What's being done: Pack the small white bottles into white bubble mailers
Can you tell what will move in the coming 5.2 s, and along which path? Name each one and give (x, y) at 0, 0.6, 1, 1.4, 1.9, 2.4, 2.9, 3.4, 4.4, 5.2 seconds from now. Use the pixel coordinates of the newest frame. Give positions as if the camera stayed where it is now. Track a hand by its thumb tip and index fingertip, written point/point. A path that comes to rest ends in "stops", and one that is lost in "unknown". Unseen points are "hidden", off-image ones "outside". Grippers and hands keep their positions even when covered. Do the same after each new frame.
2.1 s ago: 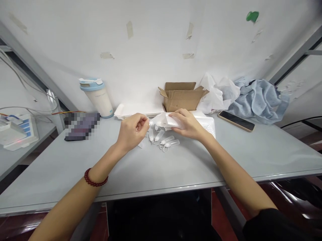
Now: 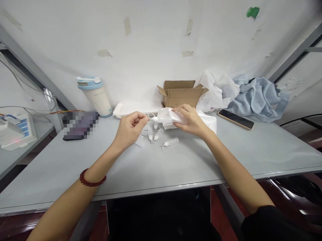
white bubble mailer: (191, 123) (183, 127) (180, 128) (175, 132) (175, 133) (170, 132) (173, 127) (178, 130) (180, 114) (184, 114)
left hand: (147, 119)/(147, 124) (155, 125)/(153, 127) (157, 129)/(148, 120) (158, 134)/(151, 135) (158, 135)/(149, 136) (157, 130)/(151, 131) (148, 113)/(149, 121) (153, 129)/(161, 125) (165, 114)/(165, 117) (165, 116)/(162, 116)
right hand: (174, 123)/(171, 112) (166, 132)/(160, 120) (165, 135)/(158, 123) (164, 138)/(156, 127) (163, 139)/(154, 130) (162, 136)/(153, 121) (167, 129)/(156, 119) (167, 126)/(164, 129) (173, 121)/(176, 109) (184, 117)/(182, 117)

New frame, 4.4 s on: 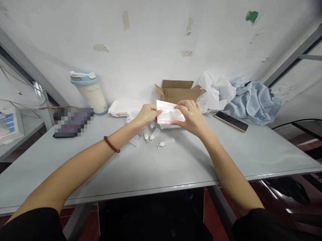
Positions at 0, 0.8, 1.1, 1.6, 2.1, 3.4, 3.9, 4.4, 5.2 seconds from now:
white bubble mailer: (177, 114) (181, 114) (182, 113) (182, 113) (183, 113) stops
white bubble mailer: (130, 107) (130, 107) (130, 107) (130, 107) (130, 103) (130, 96) (146, 99) (136, 105) (171, 128)
left hand: (162, 113)/(162, 116) (162, 115)/(159, 115) (158, 113)/(157, 110) (149, 108)/(148, 106) (145, 110)/(148, 111) (144, 107)/(147, 108) (149, 120)/(149, 121) (122, 112)/(124, 112) (151, 126)/(150, 130)
right hand: (169, 121)/(173, 109) (181, 118)/(179, 117) (185, 116)/(183, 120) (181, 119)/(182, 118) (176, 118)/(178, 117) (171, 118)/(171, 106) (176, 116)/(169, 118) (179, 112)/(168, 111) (159, 142)/(154, 118)

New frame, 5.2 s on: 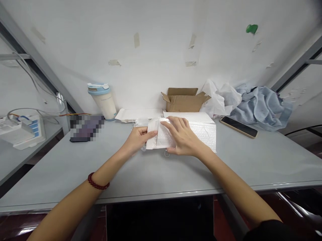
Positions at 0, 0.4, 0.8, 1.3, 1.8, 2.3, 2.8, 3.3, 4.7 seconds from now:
white bubble mailer: (182, 135) (180, 133) (190, 124) (193, 124) (192, 126) (187, 131) (183, 137) (188, 127) (185, 136)
small white bottle with clip: (174, 148) (174, 148) (174, 148) (174, 148) (178, 144) (156, 128) hidden hidden hidden
left hand: (159, 131)/(157, 135) (156, 129)/(153, 136) (162, 138)/(161, 144) (163, 152)/(164, 154) (165, 151)/(163, 152) (147, 131)/(144, 133) (155, 133)/(154, 139) (153, 141)/(151, 146) (155, 136)/(157, 138)
right hand: (166, 147)/(161, 124) (171, 136)/(165, 129) (180, 123)/(179, 114) (181, 122)/(181, 113) (179, 125)/(177, 116) (174, 134)/(169, 125) (167, 140)/(162, 132) (176, 127)/(174, 119) (169, 140)/(164, 131)

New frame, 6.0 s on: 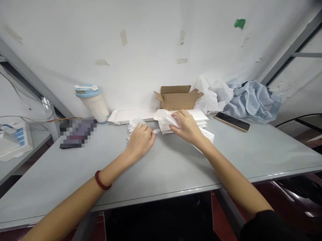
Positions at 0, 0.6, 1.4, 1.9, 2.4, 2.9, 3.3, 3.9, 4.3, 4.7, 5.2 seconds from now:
white bubble mailer: (185, 127) (178, 132) (170, 142) (168, 144) (170, 140) (172, 143) (171, 142) (164, 141) (178, 138) (203, 135) (197, 142)
small white bottle with clip: (156, 131) (152, 124) hidden hidden hidden hidden hidden hidden hidden hidden hidden
left hand: (152, 131)/(151, 136) (141, 124)/(142, 128) (152, 139)/(155, 142) (153, 133)/(155, 129) (147, 123)/(150, 128) (161, 132)/(161, 143) (159, 130)/(157, 150) (154, 131)/(148, 142) (153, 136)/(157, 129) (171, 138)/(163, 148) (174, 143)/(169, 145)
right hand: (171, 125)/(170, 118) (166, 133)/(162, 126) (160, 145)/(154, 135) (159, 136)/(161, 123) (161, 130)/(163, 124) (163, 128)/(161, 126) (164, 127)/(162, 126) (151, 149)/(149, 133) (169, 132)/(161, 134) (169, 129)/(167, 127) (182, 153)/(178, 140)

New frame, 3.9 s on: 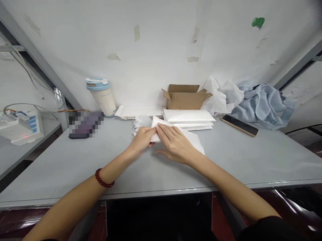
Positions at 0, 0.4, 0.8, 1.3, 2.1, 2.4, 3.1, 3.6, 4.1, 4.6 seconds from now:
white bubble mailer: (178, 136) (190, 135) (216, 133) (206, 141) (203, 141) stops
white bubble mailer: (139, 111) (139, 111) (139, 111) (139, 111) (139, 111) (137, 109) (142, 103) (161, 104) (154, 109) (154, 117)
left hand: (161, 128)/(154, 138) (159, 133)/(163, 126) (177, 136)/(168, 145) (179, 142)/(173, 143) (152, 116)/(153, 114) (151, 115)/(152, 113) (146, 103)/(148, 103) (162, 127)/(165, 131) (127, 107)/(123, 99) (136, 119)/(137, 114)
right hand: (157, 146)/(155, 130) (175, 130)/(167, 132) (175, 127)/(174, 125) (186, 152)/(182, 139) (190, 150)/(178, 140) (190, 149)/(178, 140) (189, 149)/(177, 140) (172, 127)/(168, 126) (183, 121)/(174, 124) (173, 133)/(170, 122)

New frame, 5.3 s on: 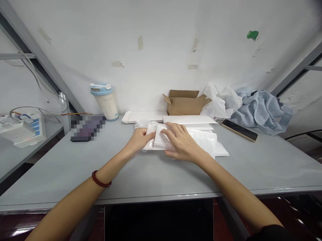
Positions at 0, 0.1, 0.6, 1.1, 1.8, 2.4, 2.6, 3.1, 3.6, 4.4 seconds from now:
white bubble mailer: (183, 139) (181, 138) (192, 132) (192, 132) (194, 132) (185, 139) (186, 137) (189, 134) (190, 134) (183, 141)
small white bottle with clip: (154, 140) (154, 140) (154, 140) (158, 140) (158, 131) hidden hidden hidden hidden hidden
small white bottle with clip: (142, 146) (142, 146) (142, 146) (142, 146) (142, 146) (142, 146) (142, 146) (140, 147) (148, 134) hidden
left hand: (160, 135)/(153, 140) (160, 134)/(152, 140) (153, 141)/(149, 147) (152, 146)/(148, 152) (148, 133)/(147, 136) (156, 135)/(158, 137) (154, 132)/(154, 134) (132, 144)/(136, 145) (140, 139)/(139, 141) (156, 142)/(152, 151)
right hand: (167, 148)/(162, 134) (167, 147)/(161, 135) (179, 132)/(175, 124) (178, 132)/(174, 125) (180, 132)/(174, 125) (170, 143)/(163, 135) (171, 141)/(164, 134) (175, 135)/(170, 128) (175, 137)/(169, 130) (170, 145)/(161, 139)

